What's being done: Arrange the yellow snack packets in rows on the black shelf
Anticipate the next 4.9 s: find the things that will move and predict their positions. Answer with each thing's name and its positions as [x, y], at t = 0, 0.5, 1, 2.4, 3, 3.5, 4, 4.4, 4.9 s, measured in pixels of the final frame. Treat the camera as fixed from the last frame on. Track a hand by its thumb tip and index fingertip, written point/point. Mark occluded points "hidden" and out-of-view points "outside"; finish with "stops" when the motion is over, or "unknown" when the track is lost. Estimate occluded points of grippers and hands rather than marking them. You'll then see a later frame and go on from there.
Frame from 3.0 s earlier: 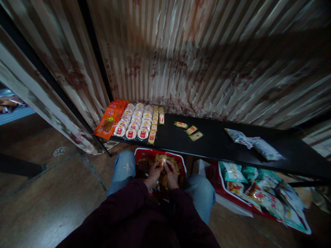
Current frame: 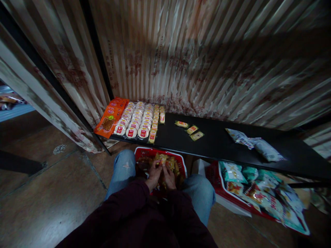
yellow snack packets with red labels: [162, 161] [163, 164] [164, 164] [166, 157] [168, 147] [168, 139] [168, 135] [167, 131] [166, 126]
left hand: [162, 166]/[161, 162] [160, 170]/[161, 162] [162, 169]/[164, 165] [162, 163]/[165, 156] [164, 154]/[166, 148] [164, 149]/[167, 140] [163, 144]/[166, 137] [164, 138]/[165, 133] [165, 132]/[165, 129]
right hand: [163, 165]/[160, 165] [164, 167]/[163, 163] [166, 166]/[165, 162] [169, 161]/[168, 157] [169, 152]/[170, 147] [170, 143]/[170, 140] [169, 139]/[169, 136] [168, 135]/[168, 133] [167, 129]/[166, 127]

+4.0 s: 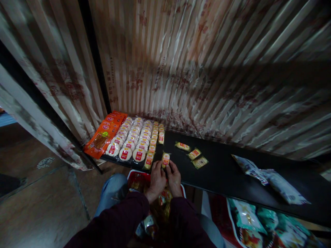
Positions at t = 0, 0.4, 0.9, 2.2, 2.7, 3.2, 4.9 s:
yellow snack packets with red labels: [165, 159] [165, 155] [164, 148] [162, 141] [162, 139] [162, 139] [161, 143]
left hand: [160, 172]/[163, 162] [161, 164]/[163, 157] [163, 156]/[163, 151] [165, 152]/[165, 146] [165, 149]/[164, 143] [164, 149]/[162, 143] [167, 170]/[167, 166]
right hand: [167, 165]/[167, 161] [166, 160]/[166, 157] [165, 152]/[164, 149] [165, 147]/[165, 143] [163, 143]/[163, 140] [163, 142]/[164, 138] [167, 168]/[165, 162]

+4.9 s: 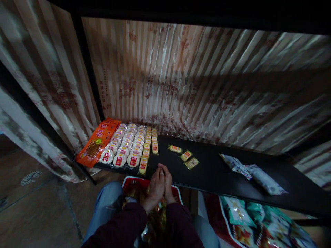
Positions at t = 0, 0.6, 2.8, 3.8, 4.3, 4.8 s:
left hand: [161, 173]/[161, 169] [156, 199]/[159, 192] [148, 211]/[151, 201] [147, 208]/[152, 197] [149, 208]/[152, 196] [149, 205]/[147, 197]
right hand: [161, 171]/[159, 166] [156, 196]/[151, 190] [153, 206]/[153, 199] [155, 205]/[154, 201] unknown

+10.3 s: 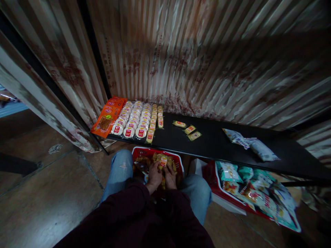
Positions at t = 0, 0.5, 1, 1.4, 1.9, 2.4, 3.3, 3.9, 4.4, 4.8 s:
yellow snack packets with red labels: [162, 163] [164, 161] [165, 157] [166, 153] [166, 146] [165, 141] [164, 131] [162, 128] [162, 127] [161, 125]
left hand: [160, 171]/[162, 163] [159, 170]/[162, 162] [160, 168]/[163, 158] [160, 164]/[163, 154] [160, 158]/[162, 148] [161, 152]/[163, 145] [162, 139]/[162, 135] [162, 134]/[162, 131] [163, 134]/[162, 130] [164, 139]/[163, 130]

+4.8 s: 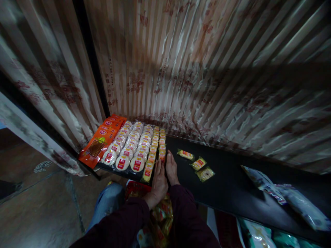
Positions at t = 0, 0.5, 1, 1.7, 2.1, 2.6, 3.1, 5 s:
right hand: [169, 154]/[167, 151] [170, 151]/[167, 148] [169, 148]/[165, 145] [169, 140]/[163, 137] [172, 137]/[167, 136] [169, 133]/[163, 133] [175, 146]/[170, 143] [154, 221]/[152, 211]

